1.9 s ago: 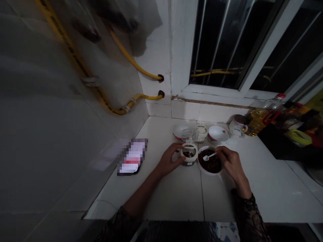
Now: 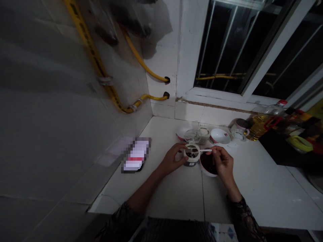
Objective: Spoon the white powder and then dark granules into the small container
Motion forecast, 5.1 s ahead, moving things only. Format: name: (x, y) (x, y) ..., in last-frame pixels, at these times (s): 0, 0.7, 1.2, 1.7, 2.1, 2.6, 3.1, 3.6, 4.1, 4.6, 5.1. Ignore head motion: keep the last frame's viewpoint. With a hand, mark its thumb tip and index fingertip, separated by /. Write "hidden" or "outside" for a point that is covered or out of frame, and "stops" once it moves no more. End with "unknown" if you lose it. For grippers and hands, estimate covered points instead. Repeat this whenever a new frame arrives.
small white plastic spoon: (203, 151) (210, 158) (214, 156) (213, 153) (201, 153) (210, 156) (212, 158) (214, 156) (212, 152) (212, 151) (211, 157)
right hand: (212, 149)/(210, 150) (214, 154)/(211, 156) (223, 152)/(222, 153) (223, 150)/(222, 151) (209, 156)/(204, 156) (217, 152)/(213, 153) (219, 153)/(217, 154) (223, 152)/(222, 152) (221, 148)/(220, 149) (222, 150)/(218, 151) (217, 153)/(215, 155)

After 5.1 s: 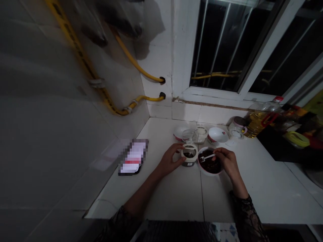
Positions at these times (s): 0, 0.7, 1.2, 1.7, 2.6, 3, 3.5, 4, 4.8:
small white plastic spoon: (209, 157) (212, 153) (196, 155) (207, 156) (210, 158) (209, 160) (212, 157) stops
right hand: (215, 152)/(213, 153) (221, 150)/(219, 150) (205, 157)/(200, 157) (214, 153)/(210, 154) (218, 152)/(216, 153) (213, 155)/(211, 157) (220, 152)/(219, 153) stops

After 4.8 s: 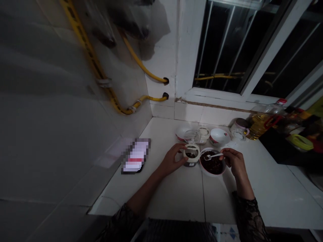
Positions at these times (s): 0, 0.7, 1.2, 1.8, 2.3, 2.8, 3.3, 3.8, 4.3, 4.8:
small white plastic spoon: (214, 156) (211, 151) (212, 159) (209, 158) (213, 156) (214, 156) (206, 150) (214, 152) (212, 158) (213, 158)
right hand: (223, 152)/(221, 152) (221, 151)/(217, 151) (218, 153)/(215, 155) (213, 153)/(212, 156) (222, 153)/(221, 153) (223, 152)/(221, 152) (216, 150)/(213, 150) (222, 151)/(219, 152) (220, 154)/(217, 155) (222, 153)/(220, 154)

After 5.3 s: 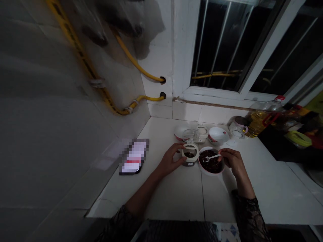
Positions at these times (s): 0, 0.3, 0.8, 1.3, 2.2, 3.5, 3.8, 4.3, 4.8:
small white plastic spoon: (212, 157) (212, 157) (209, 147) (211, 154) (213, 156) (210, 151) (207, 158) (210, 158) (212, 157)
right hand: (220, 153)/(218, 153) (220, 153)/(218, 153) (219, 146)/(217, 147) (218, 151)/(215, 153) (222, 151)/(220, 151) (220, 150)/(216, 150) (213, 153)/(210, 157) (215, 153)/(213, 155) (219, 152)/(217, 154)

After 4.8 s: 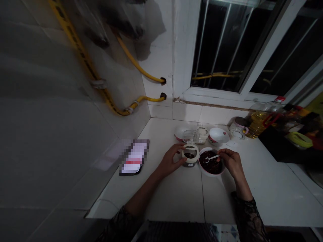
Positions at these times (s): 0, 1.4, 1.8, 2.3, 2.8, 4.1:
small white plastic spoon: (212, 158) (201, 152) (212, 154) (210, 160) (212, 159) (213, 158)
right hand: (219, 153)/(217, 154) (212, 152)/(209, 153) (222, 151)/(218, 152) (215, 156)/(213, 157) (220, 153)/(218, 154) (221, 153)/(219, 154)

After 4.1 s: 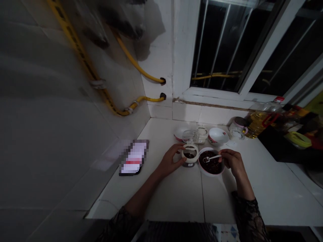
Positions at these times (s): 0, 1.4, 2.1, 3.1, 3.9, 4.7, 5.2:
small white plastic spoon: (213, 158) (209, 162) (213, 159) (214, 157) (210, 152) (203, 152) (208, 160)
right hand: (221, 153)/(219, 154) (214, 157)/(213, 161) (222, 154)/(220, 155) (223, 153)/(221, 154) (218, 149)/(217, 150) (213, 152)/(211, 152) (213, 155)/(213, 160)

